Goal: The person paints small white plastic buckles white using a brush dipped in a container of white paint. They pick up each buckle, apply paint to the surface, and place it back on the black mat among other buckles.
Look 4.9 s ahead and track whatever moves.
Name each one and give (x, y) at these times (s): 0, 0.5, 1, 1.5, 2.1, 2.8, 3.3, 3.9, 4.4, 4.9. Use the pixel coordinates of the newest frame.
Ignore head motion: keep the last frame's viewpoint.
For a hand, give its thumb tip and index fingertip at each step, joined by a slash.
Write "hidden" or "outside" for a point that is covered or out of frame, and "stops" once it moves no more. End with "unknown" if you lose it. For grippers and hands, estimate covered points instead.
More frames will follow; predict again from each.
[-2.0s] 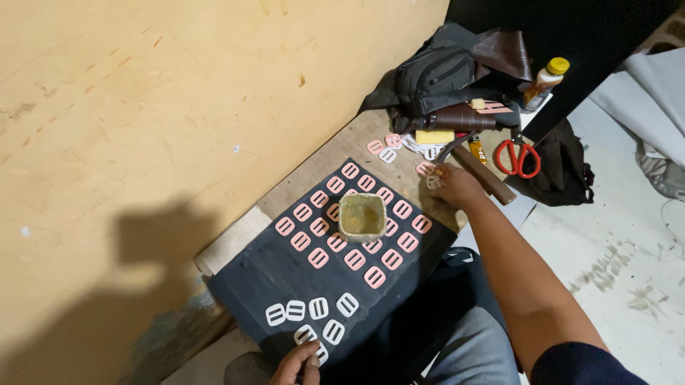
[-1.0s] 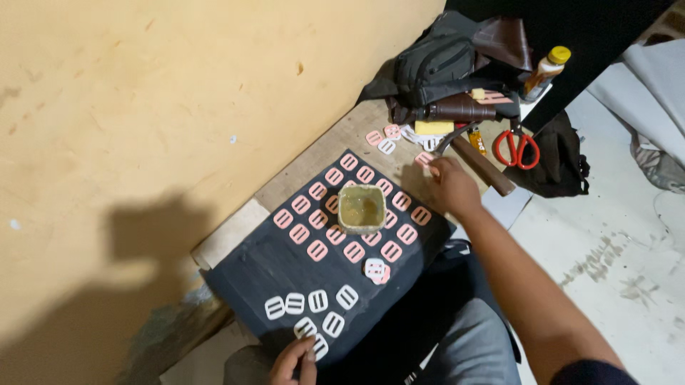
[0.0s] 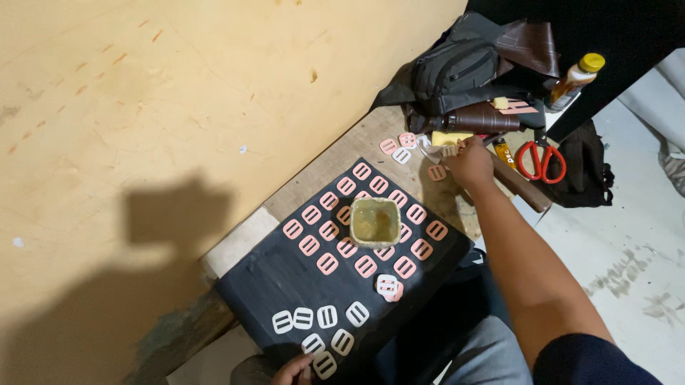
orange-handled brush: hidden hidden hidden hidden hidden (418, 195) (388, 206) (415, 280) (399, 323) (396, 353)
white cloth rag: (430, 148) (433, 162) (424, 235) (424, 241) (425, 220) (471, 167) stops
white and pink slotted buckle: hidden hidden hidden (352, 344) (332, 356) (337, 351) (330, 350) (326, 324) (332, 328) (334, 325)
white and pink slotted buckle: hidden (436, 186) (413, 269) stops
left hand: (314, 350)/(316, 337) (329, 354)/(331, 342) (343, 360)/(342, 342) (352, 338)/(357, 326) (334, 354)/(332, 335) (333, 355)/(338, 340) (335, 359)/(331, 334) (322, 326)/(324, 309) (338, 331)/(340, 314) (331, 330)/(334, 308)
right hand: (438, 156)/(465, 134) (427, 180)/(446, 161) (420, 257)/(421, 252) (391, 310)/(384, 298) (430, 181)/(438, 174) (428, 184)/(428, 181) (378, 214)/(382, 200) (404, 290)/(405, 275) (390, 335)/(385, 320) (384, 368)/(378, 355)

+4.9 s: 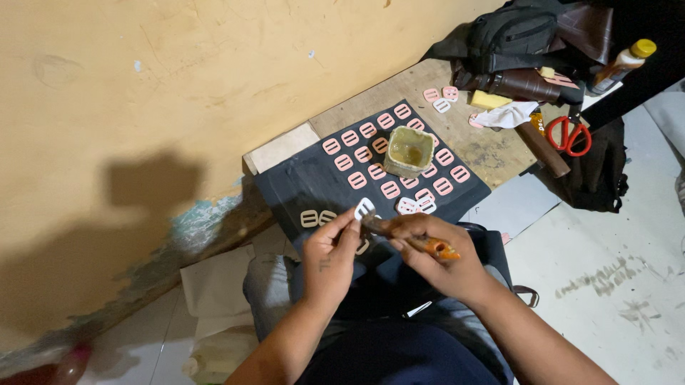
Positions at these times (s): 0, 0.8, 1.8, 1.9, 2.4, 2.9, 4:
orange-handled brush: (412, 238) (427, 232) (415, 202) (413, 201) (419, 205) (445, 217) (416, 248)
white and pink slotted buckle: (364, 211) (339, 194) (320, 193) stops
white and pink slotted buckle: (407, 206) (407, 206) (405, 203) (404, 202) (393, 212) (375, 221) (372, 220)
left hand: (357, 222)/(361, 208) (332, 195)/(331, 189) (310, 194)/(307, 194) (310, 195)/(304, 193) (372, 222)/(371, 210) (371, 229)/(373, 218) (363, 227)/(367, 220)
right hand: (400, 249)/(397, 237) (420, 237)/(413, 236) (412, 209)/(418, 190) (411, 208)/(416, 193) (398, 219)/(404, 217) (440, 213)/(431, 204) (405, 254)/(402, 242)

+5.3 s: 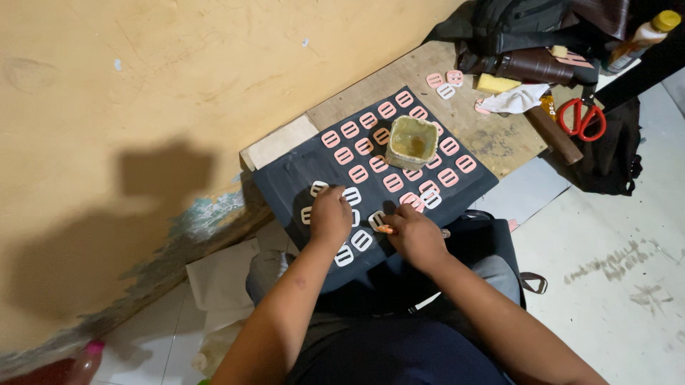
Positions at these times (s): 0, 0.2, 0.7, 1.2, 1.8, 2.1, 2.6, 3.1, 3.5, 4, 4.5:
orange-handled brush: (383, 229) (389, 226) (421, 201) (426, 211) (426, 135) (421, 137) (417, 204) (422, 214) (405, 234) (403, 255) (443, 206)
white and pink slotted buckle: (412, 202) (412, 202) (412, 204) (402, 215) (361, 233) (354, 231) (358, 216) (366, 216) (366, 213) (362, 215) (347, 227)
left hand: (344, 195)/(344, 187) (346, 199)/(342, 194) (359, 222)/(357, 212) (387, 229)/(394, 226) (355, 236)/(358, 224) (345, 241)/(347, 227) (353, 226)/(355, 212) (361, 226)/(363, 214) (359, 225)/(362, 212) (351, 221)/(355, 215) (338, 227)/(336, 223)
right hand: (390, 236)/(384, 219) (395, 232)/(393, 222) (414, 208)/(423, 197) (408, 218)/(412, 213) (418, 138)/(425, 129) (414, 139)/(420, 129) (410, 212)/(407, 200) (412, 218)/(406, 206) (395, 241)/(391, 230) (393, 261)/(387, 248) (428, 216)/(432, 209)

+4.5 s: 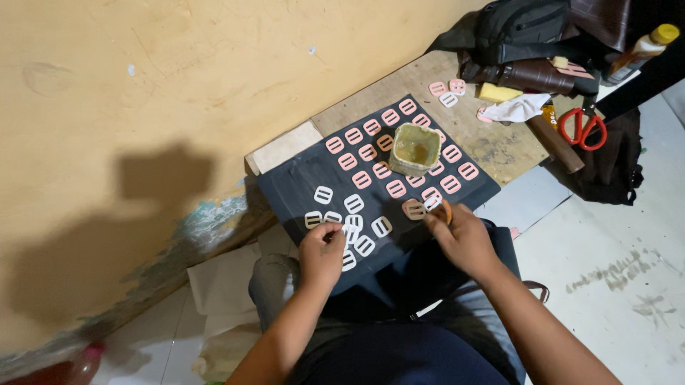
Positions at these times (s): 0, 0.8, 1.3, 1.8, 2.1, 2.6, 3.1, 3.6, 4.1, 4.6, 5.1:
orange-handled brush: (445, 212) (425, 206) (420, 226) (417, 230) (415, 237) (412, 255) (415, 247) (449, 208) (452, 204) (451, 197) (432, 141)
white and pink slotted buckle: (350, 232) (302, 205) stops
white and pink slotted buckle: (414, 210) (413, 209) (391, 230) (373, 227) (370, 225) (363, 226) (369, 221) (381, 246) (385, 238) stops
white and pink slotted buckle: (432, 203) (432, 203) (432, 203) (432, 203) (432, 203) (432, 203) (432, 203) (432, 203) (436, 203) (377, 226) (361, 246)
left hand: (341, 232)/(339, 227) (293, 209)/(290, 196) (382, 239)/(386, 225) (368, 232)/(369, 221) (366, 231)/(367, 223) (357, 228)/(362, 222) (360, 229)/(364, 222) (374, 245)/(372, 237) (374, 237)/(371, 227) (377, 231)/(380, 222) (361, 251)/(356, 232)
right hand: (430, 221)/(434, 215) (419, 217)/(427, 199) (398, 238)/(395, 232) (409, 232)/(403, 226) (404, 243)/(399, 232) (404, 262)/(397, 252) (406, 255)/(404, 242) (442, 215)/(443, 204) (433, 210)/(445, 207) (437, 195)/(444, 195) (424, 150)/(430, 138)

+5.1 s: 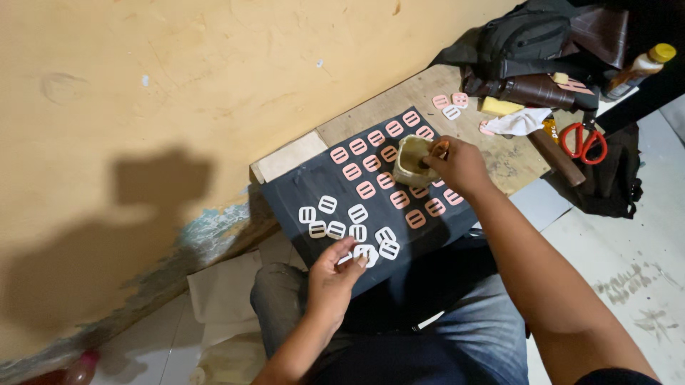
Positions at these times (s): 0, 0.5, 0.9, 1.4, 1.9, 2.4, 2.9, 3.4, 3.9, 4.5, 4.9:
orange-handled brush: (435, 152) (443, 161) (423, 238) (425, 239) (422, 255) (457, 234) (464, 238) (413, 215) (440, 200) (510, 190) (509, 191)
white and pink slotted buckle: (365, 256) (356, 243) (368, 234) (375, 233) (371, 234) (351, 217) (330, 184) (319, 183) (314, 188) stops
left hand: (365, 260)/(359, 242) (349, 250)/(353, 241) (364, 240)/(365, 230) (371, 243)/(371, 232) (363, 238)/(365, 232) (343, 220)/(344, 216) (317, 179)/(322, 173) (316, 200)/(310, 182) (299, 195)/(292, 188) (356, 226)/(352, 207) (356, 222)/(350, 200)
right hand: (427, 161)/(433, 149) (437, 168)/(435, 162) (406, 246)/(405, 236) (406, 244)/(403, 232) (402, 258)/(402, 245) (442, 235)/(440, 226) (465, 248)/(458, 242) (410, 227)/(416, 211) (434, 203)/(440, 200) (536, 181)/(523, 188) (531, 203)/(516, 212)

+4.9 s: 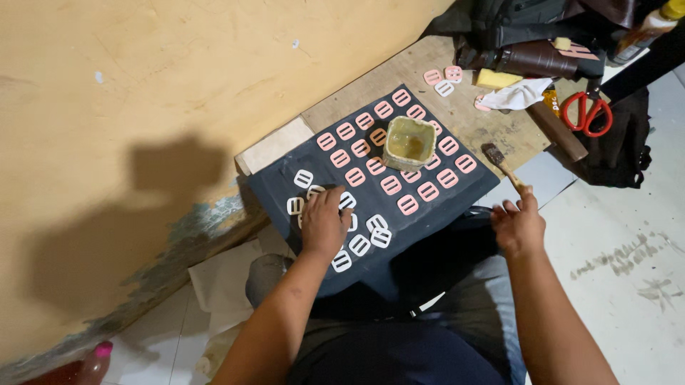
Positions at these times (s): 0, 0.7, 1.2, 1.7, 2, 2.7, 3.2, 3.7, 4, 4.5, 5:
white and pink slotted buckle: (347, 201) (369, 216) (378, 215) (371, 207) (369, 197) stops
white and pink slotted buckle: (381, 237) (381, 237) (381, 237) (381, 237) (381, 237) (381, 237) (381, 237) (381, 237) (381, 237) (382, 238) (407, 225)
left hand: (349, 211)/(341, 188) (358, 209)/(361, 213) (378, 229)/(368, 207) (372, 219)/(362, 202) (369, 207)/(359, 191) (370, 208)/(360, 192) (370, 208)/(359, 192) (367, 210)/(359, 194) (361, 210)/(356, 188) (356, 222)/(358, 202) (383, 241)/(373, 219)
right hand: (531, 182)/(515, 192) (382, 217)/(378, 214) (390, 214)/(391, 217) (404, 208)/(405, 204) (416, 209)/(419, 201) (415, 211)/(419, 203) (412, 210)/(417, 203) (384, 212)/(370, 198) (387, 213)/(371, 198) (387, 246)/(397, 238) (410, 230)/(411, 229)

